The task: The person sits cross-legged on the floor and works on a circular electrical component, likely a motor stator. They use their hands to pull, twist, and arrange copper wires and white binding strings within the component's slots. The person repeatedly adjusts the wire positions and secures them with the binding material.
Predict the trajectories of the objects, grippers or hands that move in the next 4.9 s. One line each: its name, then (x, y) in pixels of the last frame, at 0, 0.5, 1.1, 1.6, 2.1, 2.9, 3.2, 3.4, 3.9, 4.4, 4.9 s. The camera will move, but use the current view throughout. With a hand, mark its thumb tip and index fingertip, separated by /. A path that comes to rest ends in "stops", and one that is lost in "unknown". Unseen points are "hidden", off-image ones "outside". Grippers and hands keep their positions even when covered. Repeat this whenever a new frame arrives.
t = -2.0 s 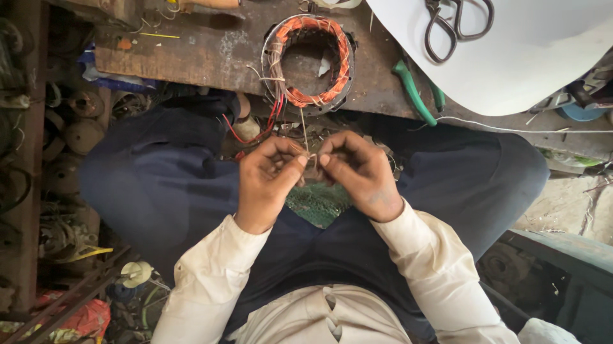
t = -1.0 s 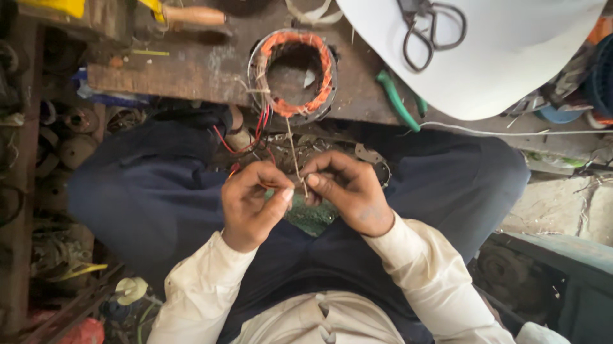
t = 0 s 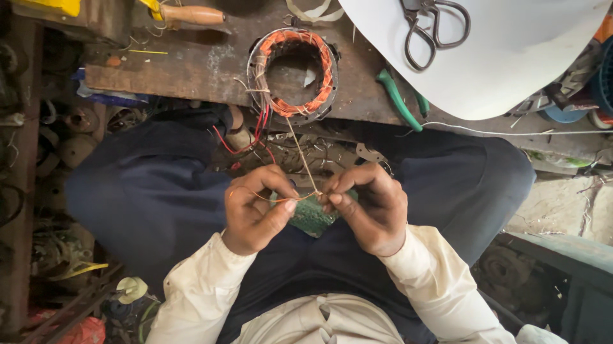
copper-wound motor stator: (293, 75) (293, 75) (293, 75) (293, 75) (298, 65) (305, 66) (310, 83) (313, 97) (318, 103) (322, 102) (327, 103)
white binding string: (303, 157) (298, 159) (291, 144) (288, 137) (311, 130) (338, 121) (325, 145) (322, 152) (311, 157) (330, 154) (304, 149)
copper wire lacing needle: (278, 200) (273, 223) (249, 293) hidden hidden hidden hidden hidden hidden hidden hidden
left hand: (292, 200)/(291, 196) (296, 218)/(290, 213) (308, 233)/(304, 222) (254, 168)/(246, 140) (320, 116)/(317, 99) (307, 121)/(295, 112) (297, 143)/(292, 142) (297, 153)/(296, 151) (300, 161)/(299, 156) (309, 162)/(300, 157) (308, 160)/(299, 161)
right hand: (336, 195)/(342, 189) (325, 200)/(326, 186) (290, 201)/(294, 188) (302, 177)/(302, 174) (381, 93)/(391, 69) (380, 91)/(365, 72) (376, 141)/(342, 109) (370, 152)/(343, 125) (349, 163)/(328, 140) (372, 147)/(348, 118) (357, 152)/(350, 124)

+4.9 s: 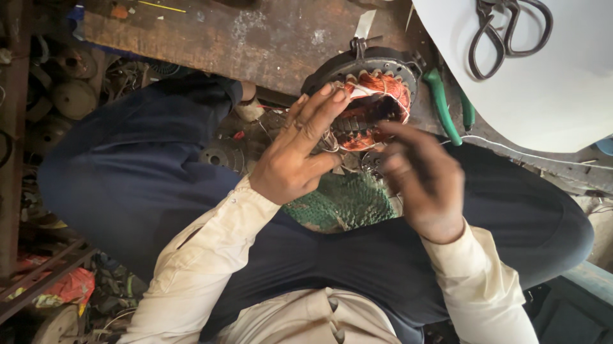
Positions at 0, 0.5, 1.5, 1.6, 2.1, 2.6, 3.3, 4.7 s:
copper-wound motor stator: (366, 101) (365, 102) (365, 106) (364, 105) (364, 104) (364, 105) (367, 93) (359, 69)
white binding string: (330, 146) (341, 170) (338, 151) (338, 150) (338, 147) (336, 148) (341, 144) (358, 136)
left hand: (333, 158)/(323, 158) (338, 158)/(334, 157) (341, 157)/(330, 160) (341, 155)/(333, 158) (348, 158)/(335, 156) (344, 157)/(335, 158) (346, 154)/(338, 156) (352, 108)/(347, 101)
right hand: (389, 159)/(386, 127) (350, 158)/(346, 143) (381, 157)/(372, 147) (375, 159)/(364, 151) (377, 157)/(370, 156) (382, 162)/(363, 149) (385, 142)/(367, 119) (346, 162)/(354, 174)

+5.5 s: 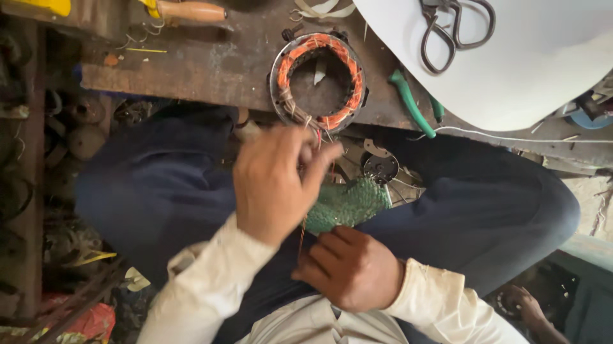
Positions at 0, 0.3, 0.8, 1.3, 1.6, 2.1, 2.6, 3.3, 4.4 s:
white binding string: (314, 128) (313, 148) (300, 128) (306, 138) (308, 134) (311, 125) (310, 124) (308, 122) (311, 118)
copper wire lacing needle: (303, 234) (316, 221) (343, 195) (326, 214) (324, 215) hidden hidden (369, 86) (390, 55)
left hand: (334, 150)/(311, 150) (310, 164)/(318, 159) (293, 175)/(312, 182) (297, 180)/(304, 183) (306, 181)/(310, 181) (318, 187)/(316, 183) (332, 145)/(317, 132) (313, 137)/(303, 130) (306, 146)/(310, 117)
right hand: (302, 279)/(310, 263) (364, 212)/(345, 196) (330, 140)/(319, 119) (325, 137)/(321, 119) (333, 128)/(327, 118) (316, 158)/(318, 149) (350, 168)/(348, 158) (348, 129)/(346, 109) (373, 103)/(371, 84)

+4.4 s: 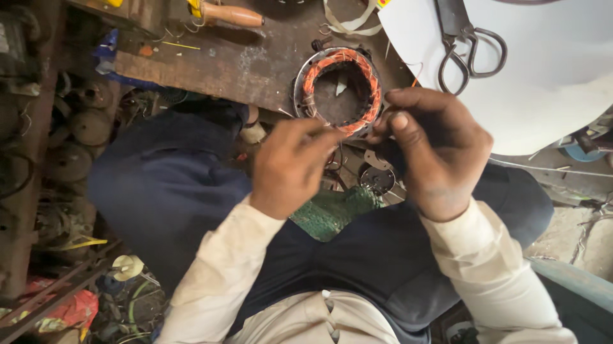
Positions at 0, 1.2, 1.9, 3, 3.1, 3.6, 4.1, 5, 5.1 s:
copper-wound motor stator: (338, 91) (339, 93) (342, 124) (349, 94) (349, 91) (338, 96) stops
white binding string: (337, 126) (359, 135) (332, 172) (352, 124) (349, 115) (324, 135) (326, 142) hidden hidden
left hand: (327, 152)/(336, 125) (331, 142)/(327, 128) (318, 169)/(322, 164) (344, 130)/(336, 125) (343, 121)/(335, 117) (321, 149)/(308, 150) (319, 199)/(312, 201) (343, 136)/(342, 113) (352, 134)/(340, 118)
right hand: (398, 118)/(397, 101) (383, 102)/(382, 89) (356, 164)/(351, 142) (371, 146)/(371, 134) (355, 142)/(359, 130) (341, 127)/(346, 122) (339, 126)/(347, 120) (334, 155)/(331, 147) (348, 154)/(343, 148)

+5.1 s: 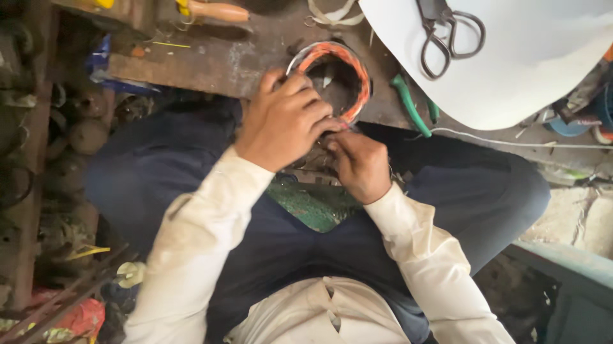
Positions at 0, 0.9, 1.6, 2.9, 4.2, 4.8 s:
copper-wound motor stator: (329, 84) (323, 81) (333, 78) (316, 73) stops
white binding string: hidden (356, 110) (361, 113) (349, 134) (301, 134) (312, 142)
left hand: (340, 120)/(328, 105) (354, 114)/(353, 103) (354, 116)/(359, 92) (343, 124)/(341, 122) (289, 147)/(287, 130) (391, 138)/(391, 127)
right hand: (338, 141)/(333, 136) (417, 122)/(391, 142) (437, 136)/(408, 152) (374, 208)/(378, 185) (347, 141)/(341, 119) (337, 165)/(330, 138)

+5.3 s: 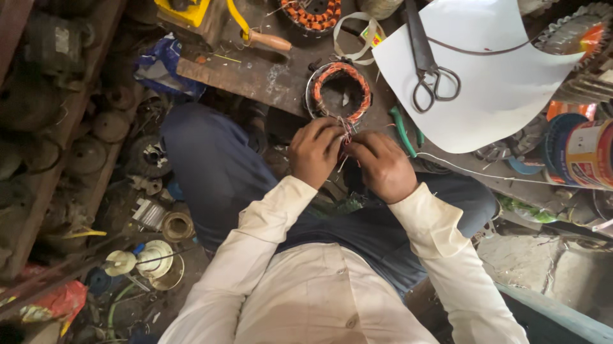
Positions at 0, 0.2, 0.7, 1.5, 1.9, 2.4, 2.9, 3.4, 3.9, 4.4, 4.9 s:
white binding string: (344, 143) (342, 146) (332, 116) (336, 122) (335, 120) (336, 125) (341, 140) (340, 136) (353, 153) (342, 147) (349, 147)
left hand: (341, 135)/(340, 128) (333, 135)/(333, 127) (333, 135)/(330, 130) (342, 142)/(337, 142) (342, 136)/(334, 129) (341, 138)/(334, 139) (338, 155)/(332, 151) (331, 142)/(331, 140) (342, 161)/(339, 158) (347, 131)/(353, 117) (349, 120)/(346, 114)
right hand: (361, 157)/(349, 146) (356, 155)/(346, 144) (342, 130)/(346, 122) (346, 128)/(347, 130) (348, 121)/(351, 130) (343, 127)/(346, 133) (360, 121)/(352, 112) (363, 116)/(355, 106) (356, 148)/(348, 122) (360, 154)/(350, 133) (355, 144)/(357, 131)

